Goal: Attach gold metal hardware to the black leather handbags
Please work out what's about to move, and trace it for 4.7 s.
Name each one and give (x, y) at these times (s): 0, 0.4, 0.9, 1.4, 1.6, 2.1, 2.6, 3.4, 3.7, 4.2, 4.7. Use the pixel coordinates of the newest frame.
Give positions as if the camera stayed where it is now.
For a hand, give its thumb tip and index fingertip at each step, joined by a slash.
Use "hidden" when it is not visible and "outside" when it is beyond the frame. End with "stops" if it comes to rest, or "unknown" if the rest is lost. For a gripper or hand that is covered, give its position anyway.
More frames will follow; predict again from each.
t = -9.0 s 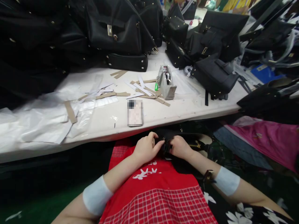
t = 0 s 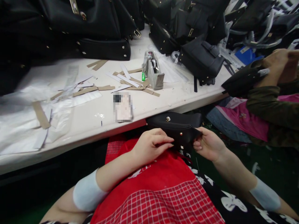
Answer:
small black leather handbag with gold clasp: (175, 129) (173, 127) (171, 125) (179, 133) (180, 134) (178, 134) (177, 133) (176, 131) (175, 131) (175, 131) (174, 134)
left hand: (172, 144)/(174, 142) (180, 147)/(179, 144) (177, 151)/(177, 152) (140, 137)/(141, 137) (146, 131)/(147, 130) (149, 127)/(147, 130) (151, 134)/(149, 133) (148, 130)/(145, 134) (149, 133)/(149, 132) (148, 133)/(150, 134) (151, 135)/(155, 137)
right hand: (193, 132)/(196, 135) (190, 127)/(191, 130) (188, 125)/(189, 128) (197, 138)/(202, 142) (198, 141)/(203, 143) (196, 139)/(201, 143) (196, 139)/(199, 142) (194, 137)/(197, 142) (194, 137)/(196, 142) (194, 137)/(197, 141) (189, 139)/(188, 139)

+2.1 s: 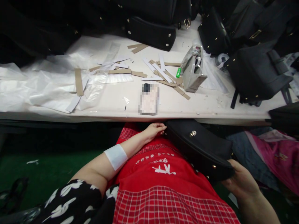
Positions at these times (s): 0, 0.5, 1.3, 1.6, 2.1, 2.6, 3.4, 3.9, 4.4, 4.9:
small black leather handbag with gold clasp: (199, 147) (198, 146) (197, 144) (196, 144) (196, 144) (192, 145) (209, 149) (208, 150) (210, 154) (206, 149)
left hand: (168, 128)/(164, 129) (167, 135)/(164, 133) (164, 130)/(160, 132) (164, 133)/(164, 132) (164, 133)/(165, 135) (169, 138)/(174, 141) (195, 139)/(191, 140) (193, 138)/(188, 139) (195, 145)/(192, 143) (197, 144)/(192, 144)
right hand: (222, 164)/(227, 170) (222, 163)/(224, 168) (220, 160)/(221, 167) (220, 160)/(220, 166) (220, 160)/(222, 167) (209, 158)/(207, 157) (226, 156)/(222, 155) (228, 158)/(223, 157) (227, 163)/(220, 159) unknown

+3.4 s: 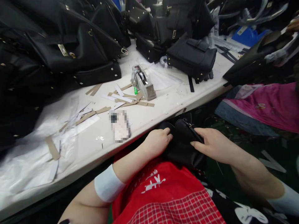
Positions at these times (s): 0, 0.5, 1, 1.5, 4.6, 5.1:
left hand: (169, 140)/(168, 142) (168, 140)/(167, 142) (172, 145)/(170, 144) (174, 143)/(172, 144) (148, 127)/(147, 129) (169, 141)/(166, 138)
right hand: (194, 142)/(193, 143) (196, 143)/(194, 144) (199, 148)/(195, 146) unknown

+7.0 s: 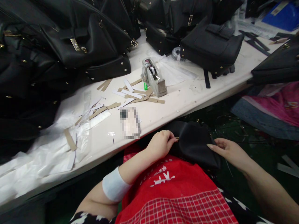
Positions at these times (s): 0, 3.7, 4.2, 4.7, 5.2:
bunch of brown and white paper strips: (125, 95) (135, 95) stops
left hand: (176, 139)/(174, 142) (101, 85)/(98, 85) (124, 92)/(122, 91) (126, 87)/(125, 86) (167, 132)/(165, 126)

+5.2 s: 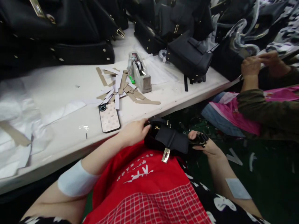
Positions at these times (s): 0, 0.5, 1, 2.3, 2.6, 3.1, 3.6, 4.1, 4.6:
small black leather handbag with gold clasp: (169, 140) (171, 139) (171, 129) (217, 122) (177, 152) (162, 150) (162, 150) (156, 149) (155, 146)
left hand: (149, 127)/(147, 121) (158, 131)/(152, 128) (155, 128)/(154, 126) (196, 163)/(193, 156) (157, 133)/(156, 136) (149, 136)/(150, 134) (152, 135)/(151, 137) (148, 135)/(148, 137) (147, 132)/(146, 134)
right hand: (194, 149)/(194, 140) (192, 143)/(190, 132) (204, 137)/(187, 142) (244, 123)/(236, 114) (169, 144)/(174, 149) (150, 148)/(159, 149) (152, 148)/(160, 151) (149, 143)/(147, 144) (152, 136)/(149, 136)

